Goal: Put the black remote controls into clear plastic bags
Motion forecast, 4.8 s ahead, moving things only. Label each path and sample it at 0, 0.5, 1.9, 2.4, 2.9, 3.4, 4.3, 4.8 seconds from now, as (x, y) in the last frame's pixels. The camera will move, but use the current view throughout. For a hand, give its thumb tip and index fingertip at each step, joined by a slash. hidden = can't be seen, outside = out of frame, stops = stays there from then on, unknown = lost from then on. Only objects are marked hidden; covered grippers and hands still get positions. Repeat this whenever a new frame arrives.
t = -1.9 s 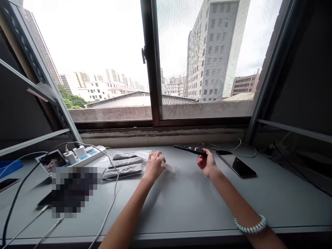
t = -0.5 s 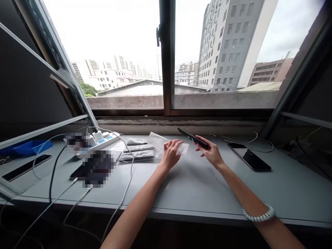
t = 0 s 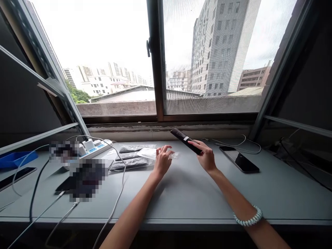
black remote control: (187, 142) (190, 138) (189, 150) (172, 160) (179, 157) (179, 151) (171, 162) (166, 165)
clear plastic bag: (157, 154) (158, 155) (151, 158) (153, 162) (161, 162) (167, 156) (173, 161) (171, 164)
left hand: (168, 156)/(175, 155) (170, 152)/(171, 155) (175, 159)/(173, 157) (176, 160)/(175, 158) (181, 163)/(177, 154) (180, 158)/(177, 150) (181, 165)/(181, 154) (186, 169)/(186, 160)
right hand: (200, 153)/(189, 142) (197, 148)/(194, 138) (202, 142)/(195, 143) (184, 154)/(180, 152) (186, 151)/(183, 148) (194, 144)/(189, 142) (186, 157)/(185, 157) (185, 164)/(188, 166)

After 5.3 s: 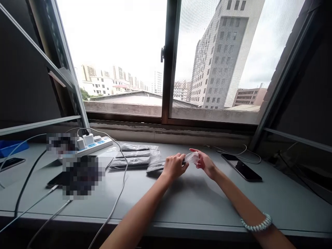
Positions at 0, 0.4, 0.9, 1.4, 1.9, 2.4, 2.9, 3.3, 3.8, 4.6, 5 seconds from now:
black remote control: (167, 167) (166, 169) (165, 171) (163, 173) (165, 173) (151, 175) (141, 177) (144, 174) (144, 174) (176, 174) (175, 171)
clear plastic bag: (172, 165) (171, 168) (170, 171) (168, 172) (170, 173) (157, 174) (148, 175) (149, 173) (149, 173) (180, 174) (180, 171)
bagged black remote: (130, 163) (130, 163) (130, 163) (130, 163) (130, 163) (130, 163) (130, 163) (135, 164) (145, 165) (176, 164) (177, 161)
bagged black remote: (133, 154) (133, 154) (133, 154) (133, 154) (133, 154) (133, 154) (133, 154) (143, 154) (148, 157) (178, 156) (178, 155)
bagged black remote: (135, 147) (135, 147) (135, 147) (135, 147) (135, 147) (135, 147) (135, 147) (138, 149) (147, 149) (176, 151) (178, 150)
left hand: (187, 162)/(185, 160) (188, 167)/(186, 165) (185, 169)/(184, 165) (188, 172)/(182, 166) (188, 171)/(190, 171) (185, 176)/(176, 175) (162, 157)/(158, 150) (149, 154)/(143, 147) (163, 156)/(157, 149) (175, 151)/(170, 147) (174, 154)/(172, 152)
right hand: (196, 151)/(190, 150) (188, 158)/(188, 157) (187, 161)/(188, 158) (186, 163)/(187, 162) (193, 154)/(193, 158) (192, 160)/(193, 163) (191, 162)/(192, 165) (189, 162)/(189, 166) (182, 166)/(180, 159) (185, 177)/(185, 171) (188, 175)/(188, 169)

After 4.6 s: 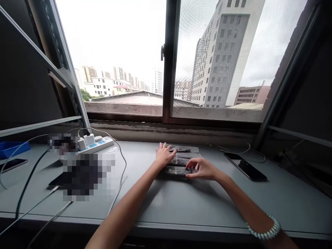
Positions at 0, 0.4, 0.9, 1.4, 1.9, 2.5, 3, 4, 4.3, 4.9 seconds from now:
left hand: (176, 150)/(172, 147) (175, 154)/(174, 152) (177, 154)/(174, 154) (178, 156)/(174, 150) (176, 152)/(174, 150) (174, 151)/(172, 148) (176, 153)/(174, 150) (156, 147)/(157, 146) (163, 148)/(162, 147) (167, 151)/(164, 148)
right hand: (187, 177)/(187, 171) (190, 175)/(190, 169) (191, 163)/(190, 158) (187, 160)/(186, 150) (185, 157)/(185, 150) (187, 161)/(186, 151) (187, 159)/(187, 153) (207, 151)/(203, 144) (202, 152)/(200, 147) (185, 162)/(183, 158)

